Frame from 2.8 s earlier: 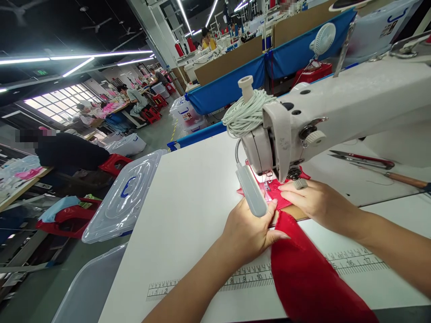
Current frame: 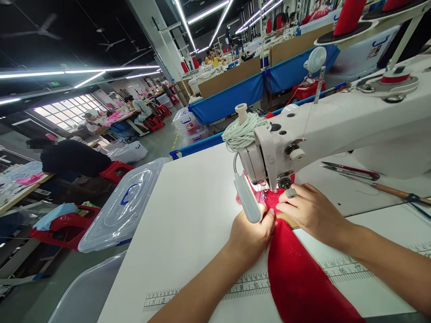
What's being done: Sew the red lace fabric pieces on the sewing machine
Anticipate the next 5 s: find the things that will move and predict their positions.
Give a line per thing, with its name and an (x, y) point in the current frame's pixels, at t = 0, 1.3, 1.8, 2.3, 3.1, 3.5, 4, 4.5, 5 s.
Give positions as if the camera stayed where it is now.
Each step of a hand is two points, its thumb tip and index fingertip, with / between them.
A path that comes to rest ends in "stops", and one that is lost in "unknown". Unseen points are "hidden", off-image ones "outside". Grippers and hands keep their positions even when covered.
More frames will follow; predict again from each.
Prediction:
red lace fabric piece: (300, 274) (300, 270) (301, 269) (301, 268) (305, 271) (289, 257) (325, 272) (292, 279) (302, 252)
left hand: (272, 217)/(272, 217) (298, 251)/(268, 204) (299, 250)/(271, 204) (300, 248)/(272, 206) (264, 222)/(268, 211) (275, 256)/(261, 260) (307, 293)/(316, 270) (297, 260)/(274, 289) (267, 246)/(274, 231)
right hand: (284, 203)/(285, 214) (284, 202)/(277, 208) unknown

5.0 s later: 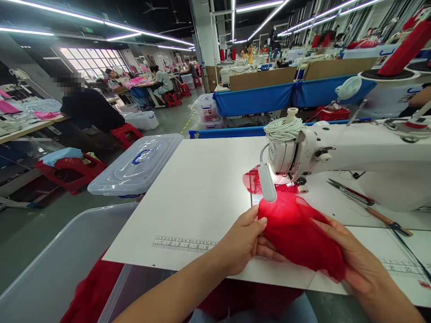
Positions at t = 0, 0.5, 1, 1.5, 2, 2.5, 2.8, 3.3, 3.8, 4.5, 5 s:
red lace fabric piece: (298, 231) (290, 259) (294, 254) (295, 253) (290, 247) (288, 254) (291, 247) (292, 246) (294, 245) (293, 243) (294, 240)
left hand: (272, 219)/(278, 213) (301, 235)/(290, 237) (298, 217)/(286, 232) (286, 226)/(272, 221) (277, 227)/(271, 213) (281, 221)/(266, 223) (255, 212)/(257, 213) (274, 217)/(267, 217) (283, 228)/(274, 203) (284, 224)/(276, 199) (283, 221)/(276, 198)
right hand: (306, 217)/(295, 214) (297, 240)/(291, 238) (298, 233)/(293, 239) (313, 234)/(311, 234) (304, 226)/(287, 216) (286, 218)/(271, 213) (287, 218)/(272, 214) (290, 216)/(276, 215) (294, 216)/(279, 212) (294, 211)/(282, 212) (293, 209)/(280, 207)

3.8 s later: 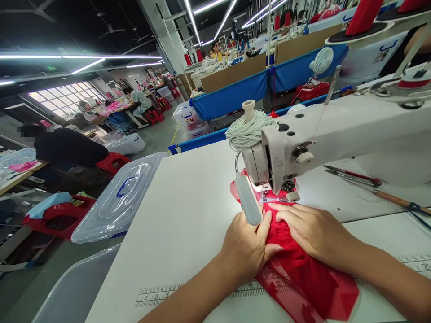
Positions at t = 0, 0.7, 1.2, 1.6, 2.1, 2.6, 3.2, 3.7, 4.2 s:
red lace fabric piece: (303, 267) (301, 263) (301, 259) (301, 258) (303, 261) (304, 262) (303, 258) (302, 260) (299, 260)
left hand: (285, 249)/(270, 213) (286, 241)/(271, 208) (284, 238)/(270, 207) (281, 232)/(269, 207) (280, 241)/(269, 225) (288, 264)/(273, 216) (283, 250)/(271, 209) (281, 251)/(267, 232) (283, 251)/(267, 229)
right hand: (296, 225)/(277, 223) (294, 218)/(281, 222) (292, 216)/(277, 216) (292, 216)/(277, 216) (294, 223)/(274, 219) (295, 224)/(281, 228) (296, 217)/(280, 220) (295, 220)/(276, 224) (291, 226)/(292, 240)

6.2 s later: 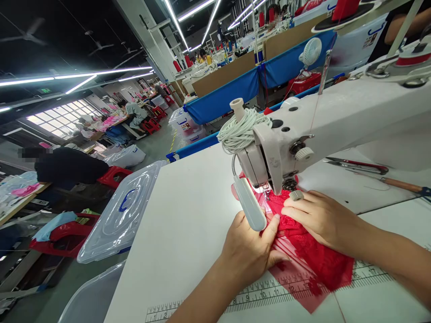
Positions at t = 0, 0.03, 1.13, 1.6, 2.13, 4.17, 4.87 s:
red lace fabric piece: (306, 251) (306, 251) (302, 248) (303, 243) (302, 244) (293, 197) (294, 203)
left hand: (296, 265)/(277, 215) (296, 264)/(277, 216) (256, 205)/(258, 197) (248, 199)/(246, 198) (272, 246)/(279, 249) unknown
right hand: (305, 214)/(291, 222) (305, 214)/(292, 222) (309, 215)/(286, 217) (306, 212)/(285, 216) unknown

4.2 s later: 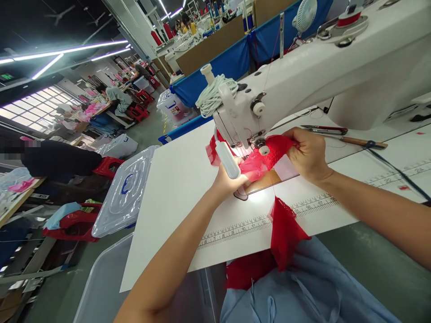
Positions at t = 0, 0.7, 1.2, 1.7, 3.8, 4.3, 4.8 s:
red lace fabric piece: (264, 157) (266, 163) (265, 181) (267, 186) stops
right hand: (283, 141)/(284, 147) (284, 147)/(280, 151) (276, 164)/(274, 177) (272, 174)/(268, 179) (272, 170)/(259, 173) unknown

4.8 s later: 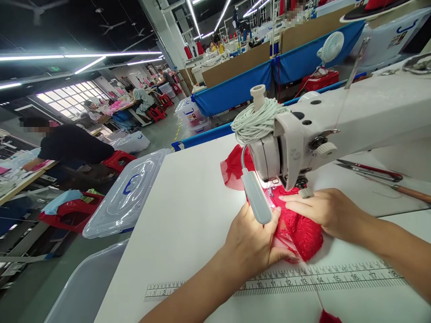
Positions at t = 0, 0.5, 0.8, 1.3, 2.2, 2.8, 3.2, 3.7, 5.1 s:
red lace fabric piece: (296, 228) (299, 235) stops
left hand: (306, 265)/(279, 208) (306, 256)/(277, 221) (311, 269)/(281, 212) (308, 260)/(275, 217) (306, 252)/(279, 207) (301, 250)/(278, 209) (297, 247)/(279, 208) (297, 248)/(280, 207) (296, 244)/(280, 210)

